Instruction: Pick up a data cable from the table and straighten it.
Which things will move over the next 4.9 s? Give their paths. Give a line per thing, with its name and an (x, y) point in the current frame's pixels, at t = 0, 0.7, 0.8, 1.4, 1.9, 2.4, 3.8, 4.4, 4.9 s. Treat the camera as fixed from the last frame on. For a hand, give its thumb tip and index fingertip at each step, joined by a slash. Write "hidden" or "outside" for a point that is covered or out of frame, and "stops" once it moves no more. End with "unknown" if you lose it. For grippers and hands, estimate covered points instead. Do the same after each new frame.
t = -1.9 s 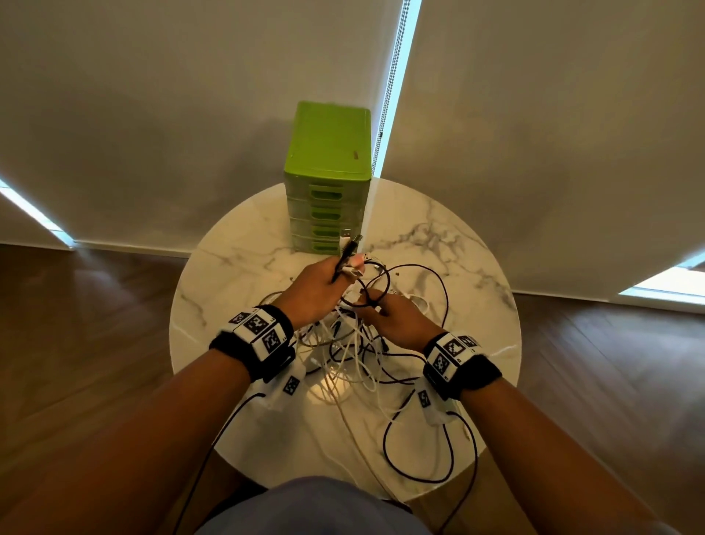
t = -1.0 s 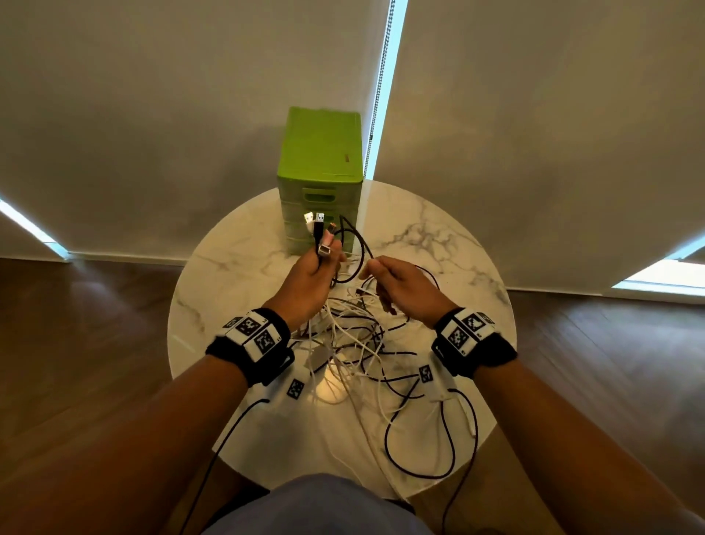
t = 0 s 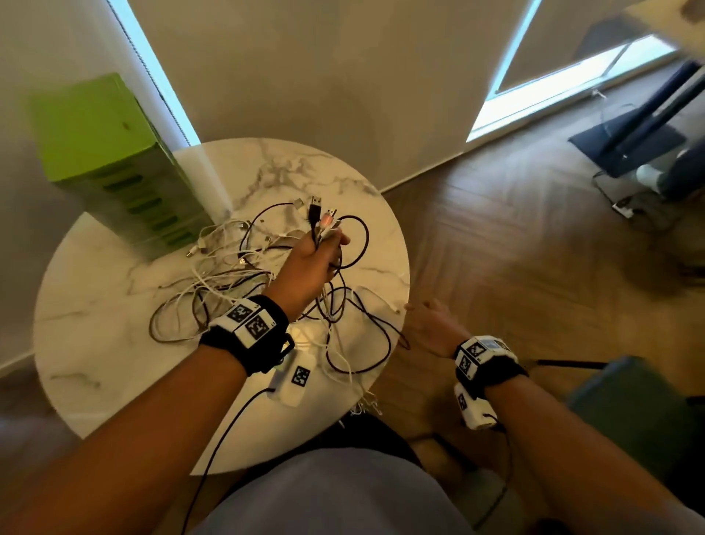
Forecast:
bundle of data cables: (319, 228) (299, 227) (299, 227) (324, 225) (308, 210) (305, 220) (161, 249) (33, 308) (20, 347)
black data cable: (361, 256) (358, 270) (361, 270) (356, 272) (368, 287) (332, 288) hidden hidden hidden
left hand: (333, 230)/(346, 243) (316, 225)/(325, 231) (314, 224)/(323, 243) (343, 223)/(347, 242) (318, 199)/(333, 236) (326, 208)/(337, 226) (171, 231)/(172, 250) (42, 281)/(22, 301) (67, 329)/(47, 353)
right hand: (405, 331)/(402, 313) (383, 277)/(383, 281) (390, 279)/(391, 285) (344, 285)/(354, 268) (396, 321)/(406, 321) (315, 258)/(312, 275) (243, 361)/(245, 341) (200, 399)/(216, 388) (192, 355)/(204, 344)

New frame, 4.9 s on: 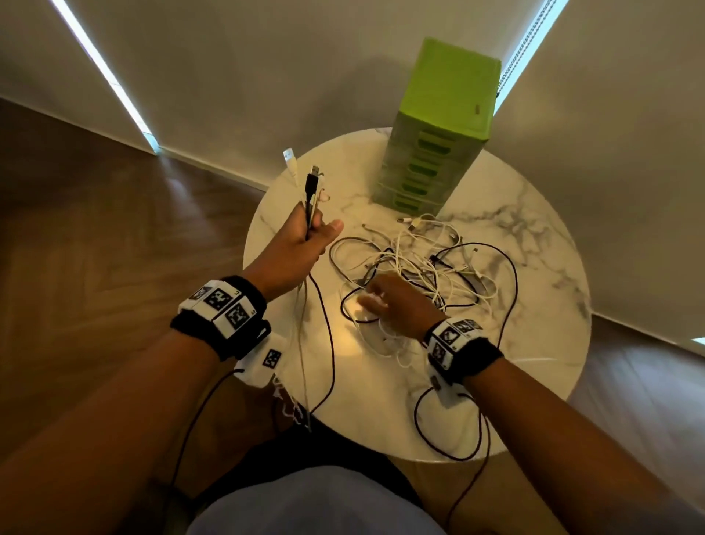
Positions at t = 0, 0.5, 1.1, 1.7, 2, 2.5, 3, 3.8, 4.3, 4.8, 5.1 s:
bundle of data cables: (308, 210) (353, 216) (399, 211) (414, 215) (416, 211) (438, 218) (425, 192) (334, 146) (391, 167) (293, 95) (342, 160)
grey data cable: (336, 245) (336, 245) (336, 245) (445, 234) (463, 260) (461, 246) (414, 246) (371, 207) (395, 210) (364, 199) (387, 179)
left hand: (335, 222)/(316, 228) (375, 231)/(358, 235) (416, 226)/(398, 229) (428, 232)/(413, 235) (436, 226)/(418, 227) (466, 225)/(454, 236) (432, 201)/(435, 224) (343, 151)/(359, 169) (394, 171)/(406, 199) (296, 98)/(315, 125) (353, 166)/(358, 184)
right hand: (358, 302)/(369, 301) (376, 338)/(376, 339) (449, 258)/(446, 270) (473, 197)/(469, 201) (471, 259)/(477, 278) (462, 249)/(461, 247) (406, 269)/(414, 265) (430, 211)/(431, 224) (388, 223)/(383, 227) (404, 236)/(405, 249) (420, 186)/(415, 208)

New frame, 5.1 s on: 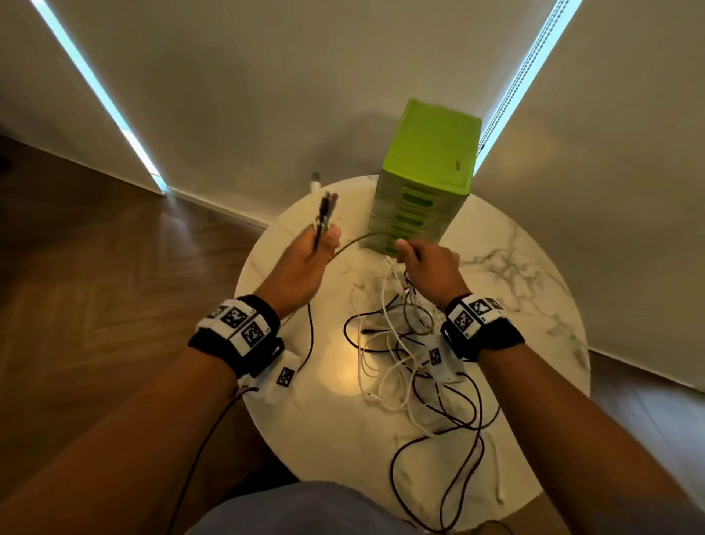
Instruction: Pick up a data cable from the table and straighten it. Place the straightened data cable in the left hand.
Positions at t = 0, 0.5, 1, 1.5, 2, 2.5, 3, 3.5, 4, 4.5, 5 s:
bundle of data cables: (323, 221) (350, 220) (255, 179) (265, 220) (89, 239) (93, 290) (72, 281) (96, 295) (99, 278) (122, 286) (119, 278)
grey data cable: (369, 235) (368, 277) (328, 232) (314, 233) (157, 319) (124, 358) (146, 294) (129, 309) (147, 328) (156, 334) (171, 324)
left hand: (332, 226)/(339, 242) (363, 224)/(368, 243) (272, 181)/(283, 185) (280, 219)/(289, 225) (110, 231)/(130, 237) (112, 280)/(131, 298) (81, 273)/(116, 287) (99, 276)/(119, 300) (105, 269)/(133, 290) (131, 281)/(149, 305) (127, 274)/(145, 288)
right hand: (402, 240)/(399, 261) (368, 289)/(369, 307) (409, 261)/(407, 281) (344, 250)/(334, 250) (200, 309)/(202, 309) (210, 364)/(216, 334) (195, 317)/(197, 327) (133, 326)/(140, 290) (175, 292)/(168, 291) (178, 284)/(172, 284) (182, 286)/(178, 283)

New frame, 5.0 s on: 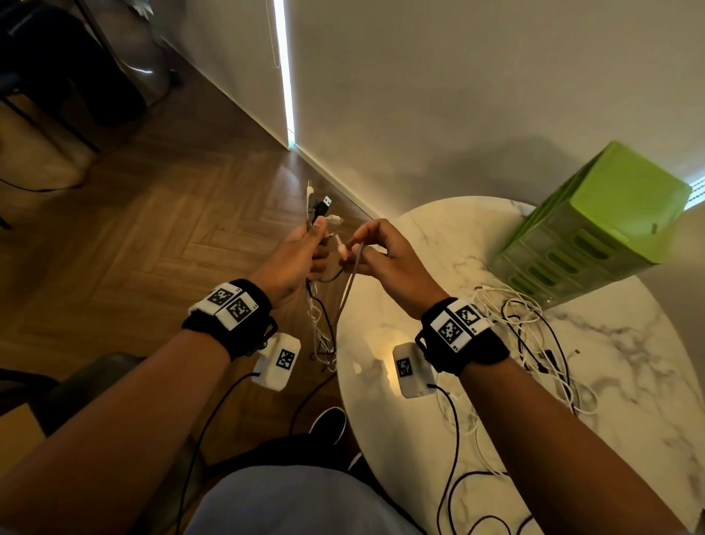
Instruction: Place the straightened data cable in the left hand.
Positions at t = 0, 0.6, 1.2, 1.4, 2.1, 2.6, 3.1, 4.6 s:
bundle of data cables: (315, 221) (315, 211) (321, 221) (333, 227) (401, 214) (445, 210) (426, 246) (537, 297)
black data cable: hidden hidden hidden (557, 403) (557, 403) (557, 403) (557, 403) (564, 358)
left hand: (321, 219)/(332, 237) (321, 200)/(326, 237) (340, 193)/(343, 199) (347, 198)/(355, 188) (385, 326)/(394, 302) (384, 297)/(377, 304) (449, 247)/(463, 273) (554, 309)/(540, 315)
right hand: (359, 247)/(355, 243) (304, 289)/(310, 259) (329, 240)/(315, 249) (338, 243)/(328, 268) (401, 223)/(409, 250) (428, 232)/(441, 242) (403, 303)/(407, 298) (555, 380)/(548, 374)

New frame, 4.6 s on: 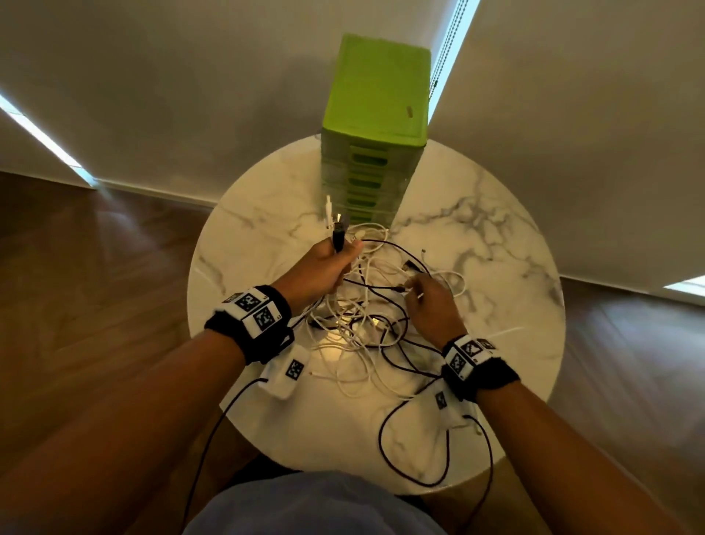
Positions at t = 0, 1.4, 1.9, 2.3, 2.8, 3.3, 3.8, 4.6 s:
bundle of data cables: (337, 240) (272, 224) (296, 237) (197, 196) (282, 219) (165, 153) (321, 252) (299, 166)
black data cable: (380, 288) (303, 318) (276, 346) (249, 338) (307, 259) (240, 349) (328, 298) (390, 283)
left hand: (358, 242)/(348, 257) (301, 227)/(292, 237) (321, 239)/(324, 256) (217, 179)/(234, 197) (294, 218)/(325, 255) (184, 138)/(201, 171) (336, 252)/(353, 285) (321, 161)/(340, 194)
right hand: (411, 292)/(405, 290) (340, 290)/(335, 308) (320, 276)/(314, 298) (330, 315)/(343, 333) (351, 249)/(352, 282) (348, 327)/(363, 357) (359, 244)/(352, 271) (426, 293)/(414, 306)

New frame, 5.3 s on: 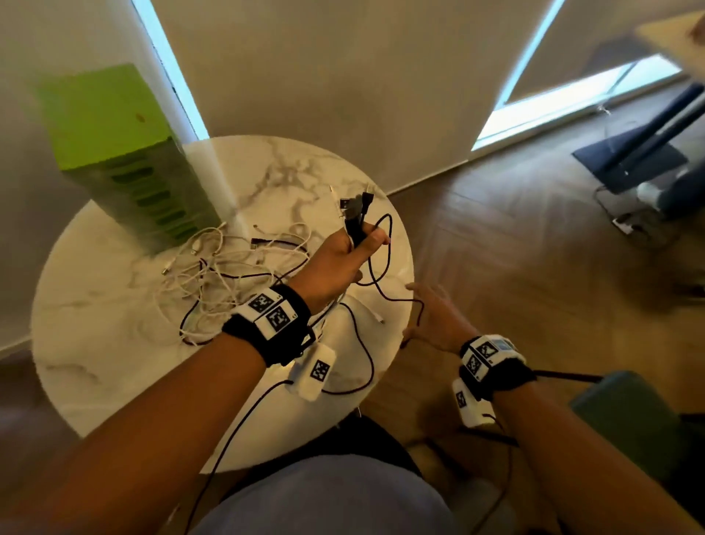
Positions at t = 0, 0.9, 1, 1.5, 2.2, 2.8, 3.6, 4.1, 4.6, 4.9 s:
bundle of data cables: (355, 229) (343, 211) (334, 207) (286, 194) (182, 247) (49, 381) outside (41, 348) (30, 266) (78, 262)
black data cable: (380, 289) (364, 289) (354, 276) (354, 310) (239, 324) (160, 407) hidden hidden hidden hidden
left hand: (378, 230)/(386, 245) (354, 196)/(358, 227) (346, 193)/(351, 225) (293, 179)/(306, 204) (200, 226)/(209, 244) (9, 310)/(2, 324) outside (8, 333)/(75, 319) (35, 255)/(58, 272) (90, 253)/(98, 261)
right hand: (401, 334)/(404, 290) (360, 301)/(364, 262) (346, 282)/(346, 268) (392, 345)/(399, 352) (195, 284)/(188, 289) (44, 402)/(62, 413) outside (91, 378)/(67, 382) (156, 252)/(152, 259) (183, 248)/(187, 256)

